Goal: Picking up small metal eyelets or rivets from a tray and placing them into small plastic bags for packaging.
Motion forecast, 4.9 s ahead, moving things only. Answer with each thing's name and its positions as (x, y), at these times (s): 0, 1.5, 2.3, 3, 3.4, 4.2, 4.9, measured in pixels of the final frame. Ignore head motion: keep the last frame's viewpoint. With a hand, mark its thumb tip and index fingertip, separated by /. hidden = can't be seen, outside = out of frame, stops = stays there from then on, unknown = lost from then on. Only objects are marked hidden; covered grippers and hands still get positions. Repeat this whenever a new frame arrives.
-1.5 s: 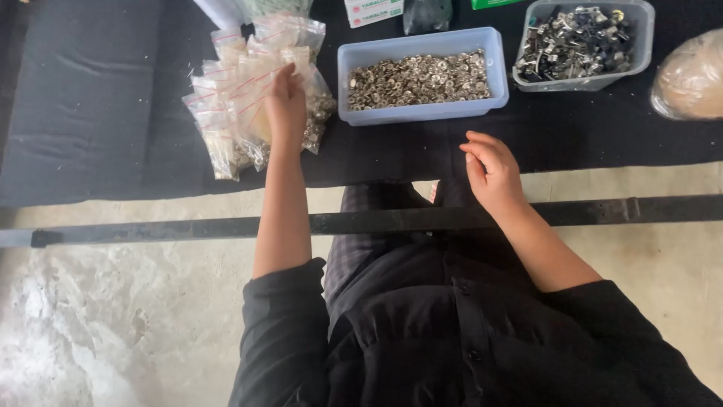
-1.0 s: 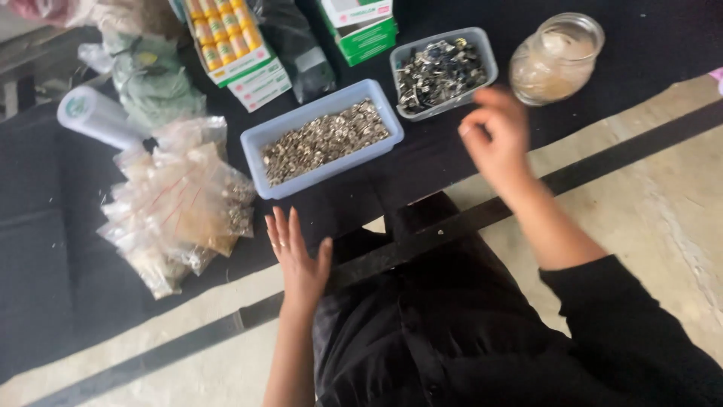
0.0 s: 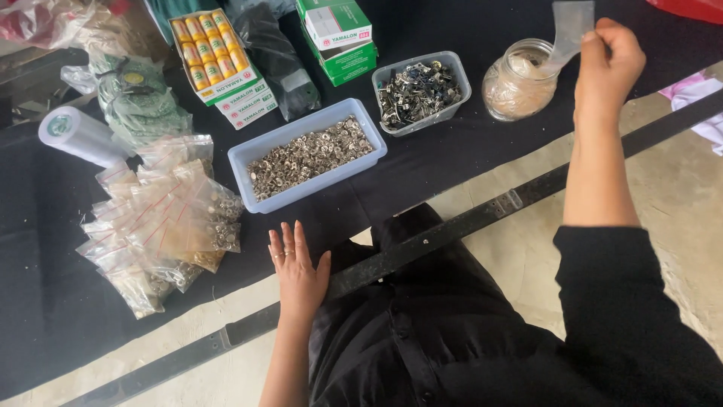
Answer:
small clear zip bag: (569, 32) (379, 277) (369, 322) (329, 281) (319, 272) (318, 264) (266, 151)
left hand: (327, 253)/(297, 225) (387, 273)/(382, 266) (395, 341)/(398, 295) (334, 285)/(340, 256) (314, 267)/(324, 243) (313, 260)/(324, 238) (270, 149)/(260, 134)
right hand: (592, 37)/(589, 35) (388, 279)/(380, 270) (391, 331)/(406, 334) (341, 245)/(326, 236) (294, 171)/(283, 172) (340, 174)/(326, 163) (337, 156)/(328, 159)

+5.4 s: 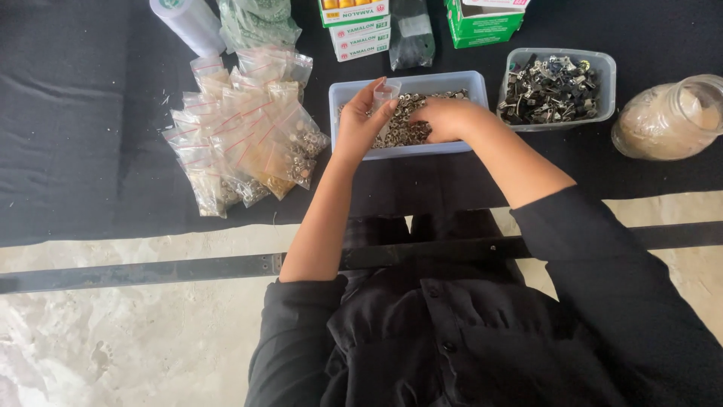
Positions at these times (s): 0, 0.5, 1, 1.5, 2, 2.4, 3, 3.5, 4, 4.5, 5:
small clear zip bag: (385, 99) (386, 102) (391, 104) stops
handful of metal eyelets: hidden (443, 113) (435, 107) (433, 78) (416, 69) (414, 72) stops
left hand: (397, 102)/(384, 78) (401, 108)/(387, 82) (406, 112)/(392, 85) (409, 118)/(402, 91) (405, 110)/(396, 87) stops
right hand: (423, 145)/(411, 122) (433, 113)/(428, 102) (430, 98)/(423, 89) (424, 86)/(419, 79) (411, 85)/(399, 80) (410, 88)/(400, 83) (412, 88)/(402, 81) (415, 87)/(402, 84) (408, 90)/(401, 83) stops

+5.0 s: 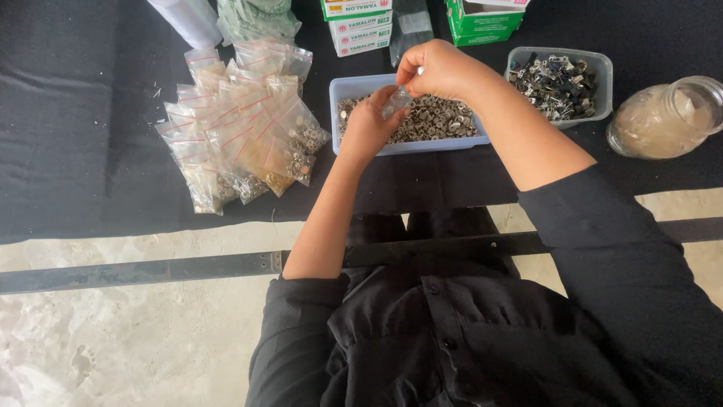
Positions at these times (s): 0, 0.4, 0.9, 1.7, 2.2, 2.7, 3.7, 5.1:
handful of metal eyelets: (417, 74) (405, 88) hidden hidden hidden hidden hidden hidden
handful of metal eyelets: hidden hidden hidden hidden (434, 111) (433, 98) (414, 81) (419, 80)
right hand: (413, 93)/(401, 86) (410, 93)/(399, 89) (415, 87)/(398, 87) (426, 138)/(419, 102) (434, 123)/(425, 121) (436, 85)/(429, 81) (412, 82)/(405, 75) (414, 89)/(406, 86)

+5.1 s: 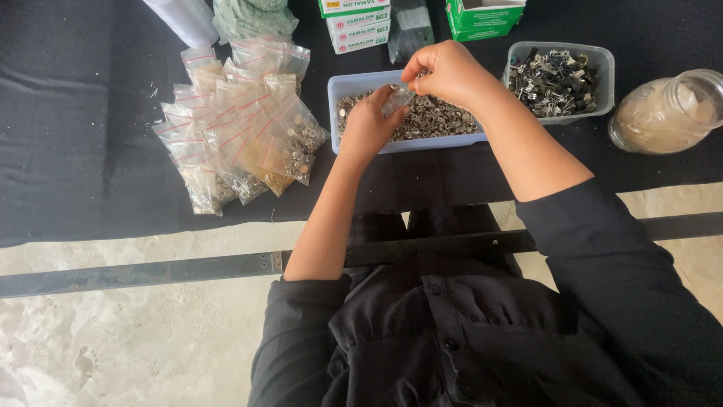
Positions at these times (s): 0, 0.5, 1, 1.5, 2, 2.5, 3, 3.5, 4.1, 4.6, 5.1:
small clear zip bag: (396, 102) (396, 102) (396, 102) (395, 102) (394, 104) (395, 95) (428, 147) (447, 188) (442, 235) (426, 252) (322, 163)
handful of metal eyelets: (418, 77) (409, 83) (409, 84) (400, 89) hidden hidden hidden hidden hidden hidden hidden
left hand: (407, 108)/(395, 91) (406, 108)/(396, 91) (407, 109)/(395, 92) (406, 108)/(396, 90) (404, 110)/(399, 91) (392, 92)/(390, 79) (407, 122)/(423, 99) (472, 214)/(471, 168) (449, 256)/(451, 245) (422, 258)/(425, 252) (314, 169)/(320, 165)
right hand: (413, 86)/(405, 83) (411, 89)/(402, 83) (411, 87)/(401, 86) (412, 87)/(400, 87) (396, 88)/(400, 90) (425, 85)/(422, 82) (459, 112)/(454, 100) (464, 177)/(471, 173) (455, 231)/(464, 225) (437, 251)/(444, 246) (459, 239)/(455, 223)

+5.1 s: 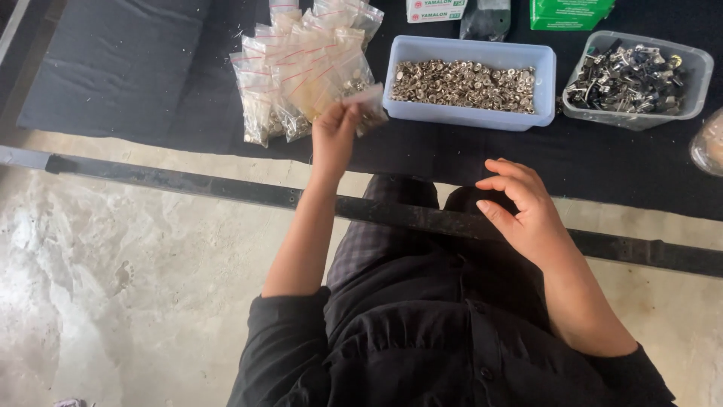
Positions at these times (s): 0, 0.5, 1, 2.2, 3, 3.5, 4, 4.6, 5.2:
small clear zip bag: (365, 110) (352, 97) stops
small clear zip bag: hidden hidden hidden (647, 137) (486, 175) (475, 173) (489, 203) (458, 204) (463, 206)
left hand: (355, 109)/(362, 107) (333, 96)/(312, 68) (418, 186)/(408, 148) (478, 203)/(482, 165) (456, 174)/(460, 184) (440, 173)/(442, 178) (481, 230)/(484, 177) (472, 208)/(459, 202) (475, 215)/(462, 206)
right hand: (481, 204)/(480, 186) (488, 206)/(485, 191) outside (705, 150)/(689, 143) (549, 173)/(534, 184) (516, 193)/(515, 192) (498, 195)/(496, 198) (480, 219)/(477, 203) (485, 208)/(486, 203)

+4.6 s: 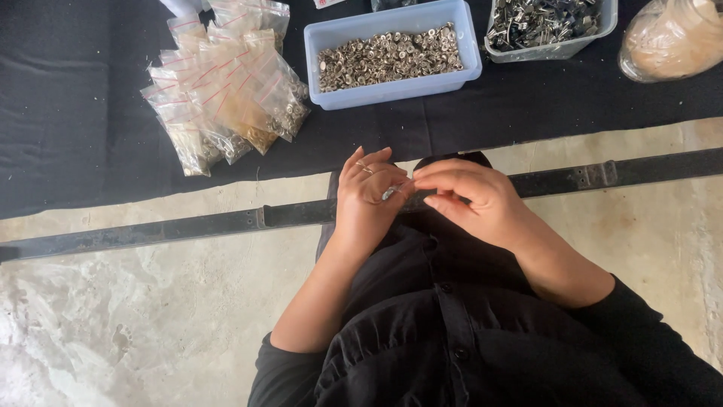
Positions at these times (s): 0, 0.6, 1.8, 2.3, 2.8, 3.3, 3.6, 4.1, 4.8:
small clear zip bag: (401, 187) (410, 186) (411, 220) (386, 200) (376, 198) (378, 201) (366, 177) (354, 24) (380, 46)
handful of metal eyelets: hidden hidden hidden hidden hidden hidden hidden (389, 54) (425, 40)
left hand: (419, 185)/(404, 183) (424, 191)/(411, 186) (419, 238)/(429, 205) (390, 209)/(401, 181) (378, 205)/(390, 177) (380, 207)/(392, 180) (363, 175)/(382, 160) (358, 19)/outside (391, 57)/(381, 26)
right hand: (423, 197)/(414, 182) (432, 181)/(431, 177) (425, 223)/(412, 238) (409, 171)/(389, 165) (331, 61)/(323, 63) (370, 80)/(372, 76) (407, 52)/(408, 65) (404, 64)/(382, 61) (421, 24)/(413, 23)

